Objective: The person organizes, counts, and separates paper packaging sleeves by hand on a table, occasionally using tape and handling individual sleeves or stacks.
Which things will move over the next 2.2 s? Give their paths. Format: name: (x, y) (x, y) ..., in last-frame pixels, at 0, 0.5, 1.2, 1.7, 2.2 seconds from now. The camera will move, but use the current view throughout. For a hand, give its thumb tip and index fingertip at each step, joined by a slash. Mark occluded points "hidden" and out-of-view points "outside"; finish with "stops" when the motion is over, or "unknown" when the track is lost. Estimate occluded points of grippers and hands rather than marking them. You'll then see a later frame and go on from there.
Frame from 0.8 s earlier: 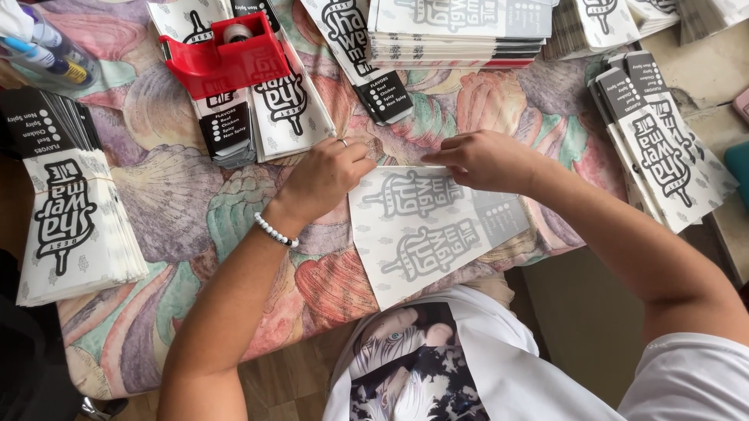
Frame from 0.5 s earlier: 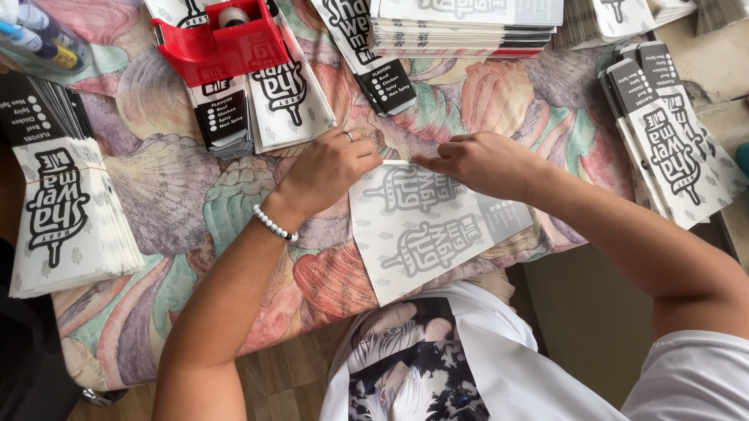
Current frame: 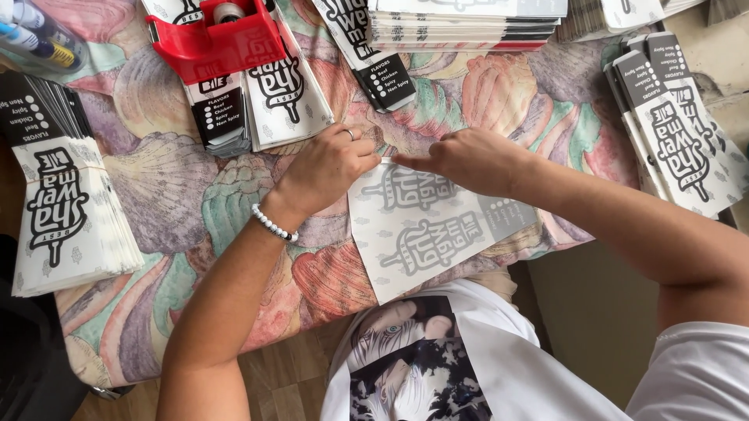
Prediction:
left hand: (368, 154)/(366, 168) (354, 159)/(360, 163) (392, 188)/(402, 160) (385, 193)/(410, 160) (388, 183)/(420, 165)
right hand: (447, 170)/(403, 162) (445, 168)/(402, 162) (500, 156)/(483, 153) (501, 171)/(463, 164) (503, 173)/(454, 162)

